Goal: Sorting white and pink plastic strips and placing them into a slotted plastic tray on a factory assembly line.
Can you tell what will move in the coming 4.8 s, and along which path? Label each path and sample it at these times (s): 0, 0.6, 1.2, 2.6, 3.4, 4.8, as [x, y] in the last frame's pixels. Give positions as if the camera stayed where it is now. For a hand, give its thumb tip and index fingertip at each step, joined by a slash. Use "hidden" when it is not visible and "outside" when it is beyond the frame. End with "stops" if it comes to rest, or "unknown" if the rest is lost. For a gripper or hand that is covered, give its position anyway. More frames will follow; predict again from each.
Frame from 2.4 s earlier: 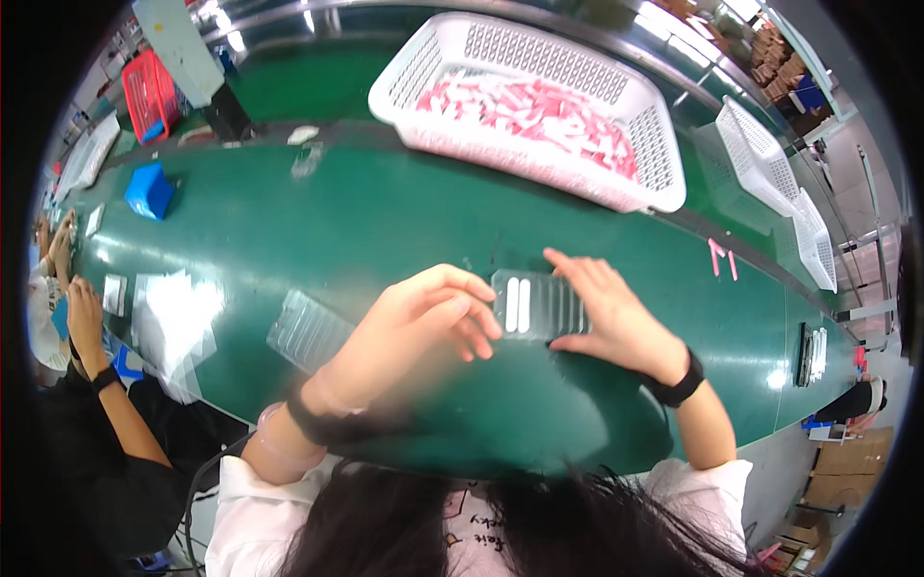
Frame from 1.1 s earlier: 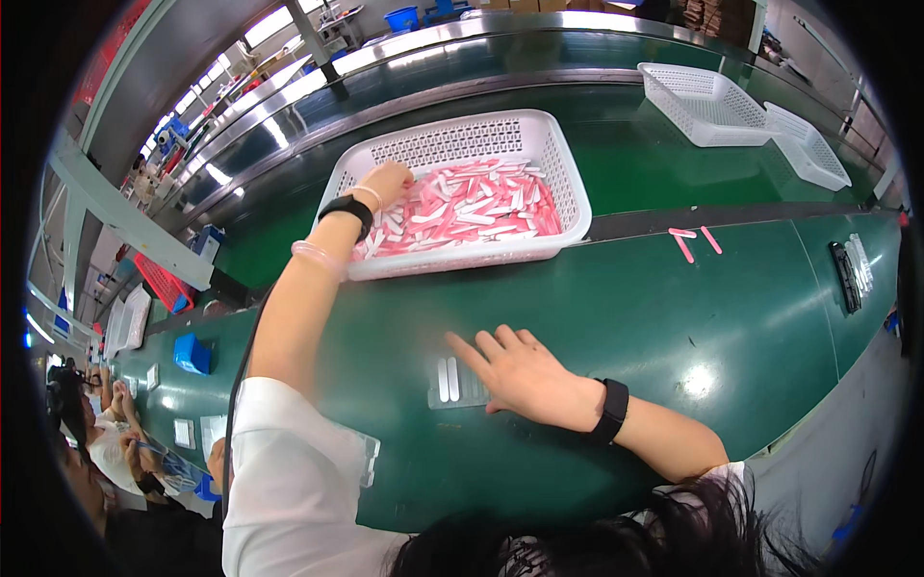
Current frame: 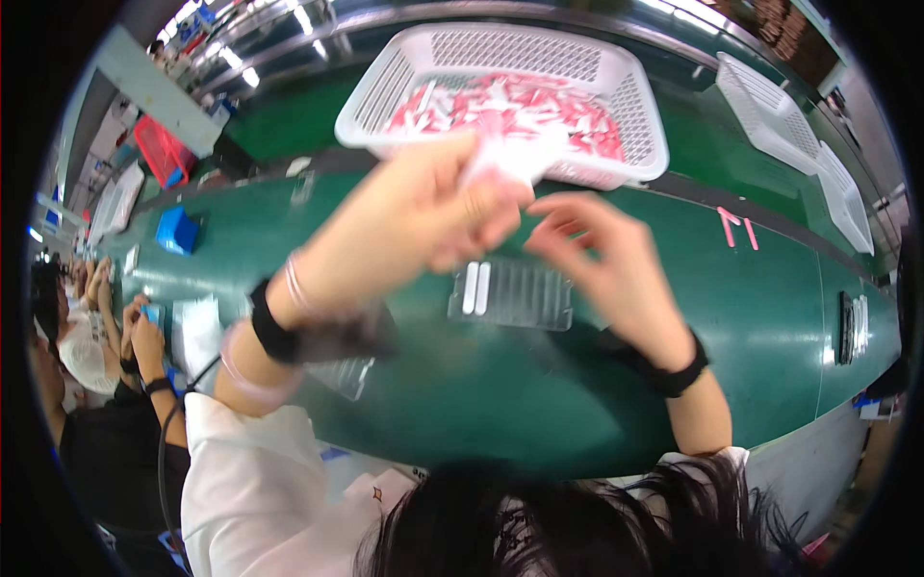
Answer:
bunch of pink and white strips: [508, 162] [472, 319] [436, 300] [420, 295] [439, 310] [435, 311]
white and pink plastic strip: hidden [507, 313] [518, 267] [503, 266] [475, 288] [475, 288]
white and pink plastic strip: hidden hidden hidden hidden [463, 300] [485, 290]
left hand: [519, 173]/[519, 183] [475, 339]/[492, 320] [438, 293]/[468, 277] [428, 293]/[451, 286] [445, 314]/[473, 309] [448, 314]/[464, 296]
right hand: [535, 268]/[538, 213] [516, 290]/[502, 270] [530, 263]/[519, 236] [527, 293]/[504, 271] [476, 310]/[477, 286] [479, 294]/[477, 281]

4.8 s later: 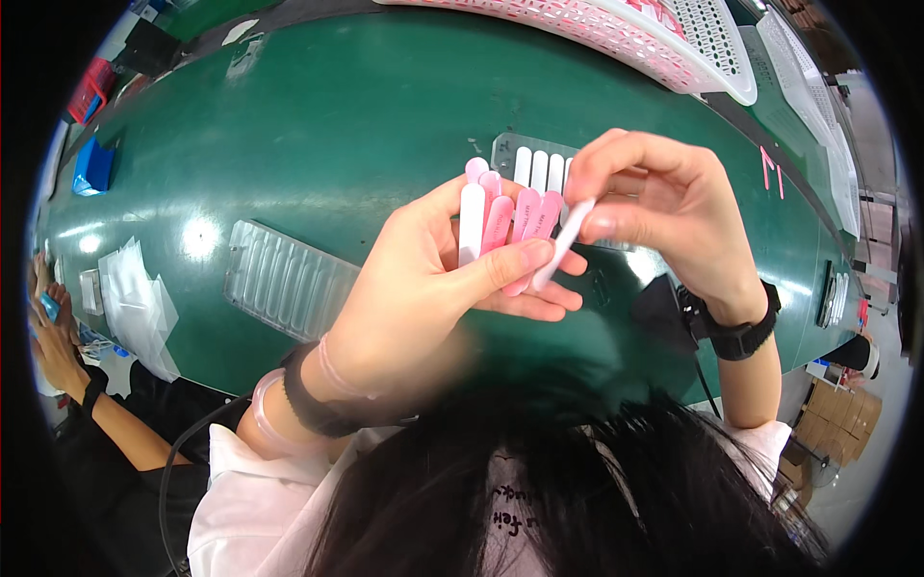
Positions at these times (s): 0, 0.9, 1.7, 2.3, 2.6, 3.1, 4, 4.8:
clear slotted plastic tray: [549, 173] [549, 173] [549, 173] [549, 173] [549, 173] [549, 173] [559, 192] [152, 137]
bunch of pink and white strips: [505, 224] [486, 204] [496, 205] [515, 224] [505, 218] [540, 234] [542, 251] [585, 406]
white and pink plastic strip: [570, 173] [570, 173] [570, 173] [570, 173] [570, 173] [570, 173] [559, 190] hidden
white and pink plastic strip: [563, 242] [595, 164] [587, 199] [587, 199] [587, 199] [587, 199] [574, 193] hidden
white and pink plastic strip: hidden hidden [628, 149] [605, 186] [605, 186] [605, 186] [589, 196] hidden
white and pink plastic strip: hidden hidden hidden [555, 245] [621, 180] [617, 189] [602, 198] hidden
white and pink plastic strip: hidden hidden hidden hidden hidden [565, 248] [615, 202] hidden
left hand: [544, 233]/[545, 202] [522, 206]/[528, 190] [533, 217]/[538, 198] [543, 229]/[554, 212] [532, 218]/[544, 204] [549, 237]/[563, 224] [558, 267]/[576, 246] [562, 452]/[644, 439]
right hand: [593, 206]/[583, 184] [633, 199]/[619, 175] [656, 159]/[657, 142] [592, 230]/[588, 209] [642, 216]/[638, 196] [607, 253]/[610, 218] [627, 242]/[643, 129] [203, 170]/[176, 88]

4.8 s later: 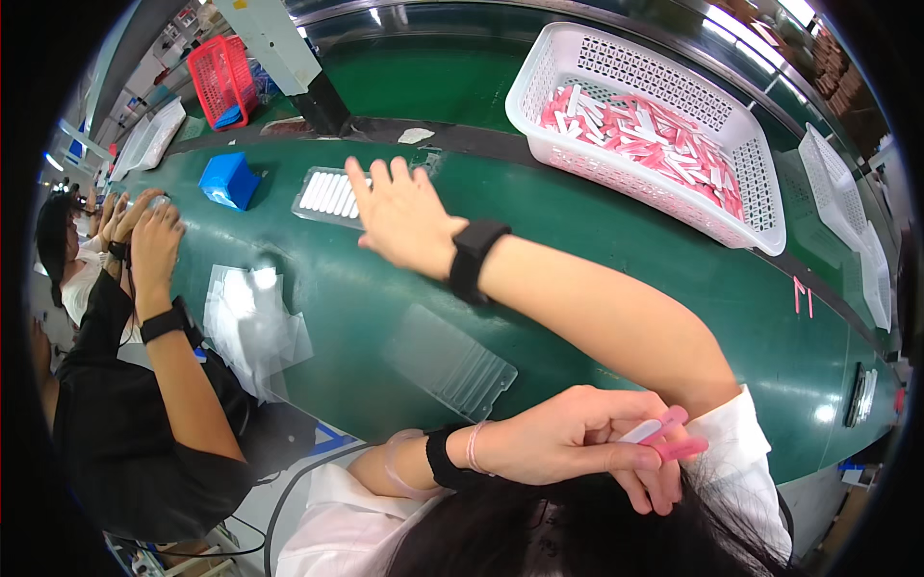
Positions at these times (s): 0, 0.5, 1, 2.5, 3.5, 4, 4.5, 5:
clear slotted plastic tray: [450, 362] [517, 318] [672, 337] [665, 332] stops
bunch of pink and white strips: [664, 436] [637, 353] [640, 354] [615, 321] hidden hidden hidden hidden
white and pink plastic strip: hidden hidden [660, 351] [643, 332] stops
white and pink plastic strip: hidden hidden hidden [661, 308] [653, 333] stops
white and pink plastic strip: hidden hidden hidden [619, 313] [660, 327] stops
white and pink plastic strip: hidden hidden hidden [605, 333] [615, 327] [649, 378] [674, 327] [671, 333]
left hand: [652, 459]/[692, 454] [649, 368]/[661, 358] [656, 368]/[656, 355] [625, 324]/[640, 319] [629, 334]/[639, 317] [648, 384]/[647, 350] [633, 364]/[633, 336] [647, 296]/[648, 278]
right hand: [369, 244]/[363, 164] [562, 341]/[554, 266] [678, 367]/[678, 314] [666, 302]/[670, 293] [676, 374]/[670, 356] [661, 383]/[652, 362] [685, 364]/[677, 342] [680, 374]/[674, 344]

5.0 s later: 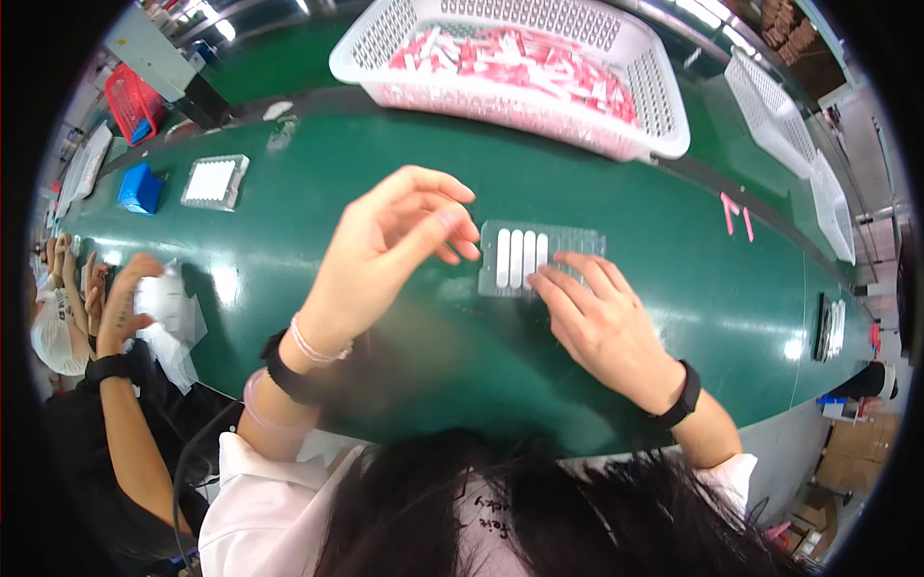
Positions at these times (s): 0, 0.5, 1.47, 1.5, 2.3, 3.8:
bunch of pink and white strips: hidden hidden hidden hidden [481, 35] [488, 289]
left hand: [455, 211]/[467, 194] outside [478, 105]/[476, 68] [479, 104]/[477, 69] [484, 53]/[489, 38] [498, 288]/[514, 279]
right hand: [564, 307]/[546, 273] [553, 325]/[551, 289] [540, 339]/[543, 290] [541, 338]/[545, 289] [553, 336]/[552, 292] [524, 293]/[513, 239]

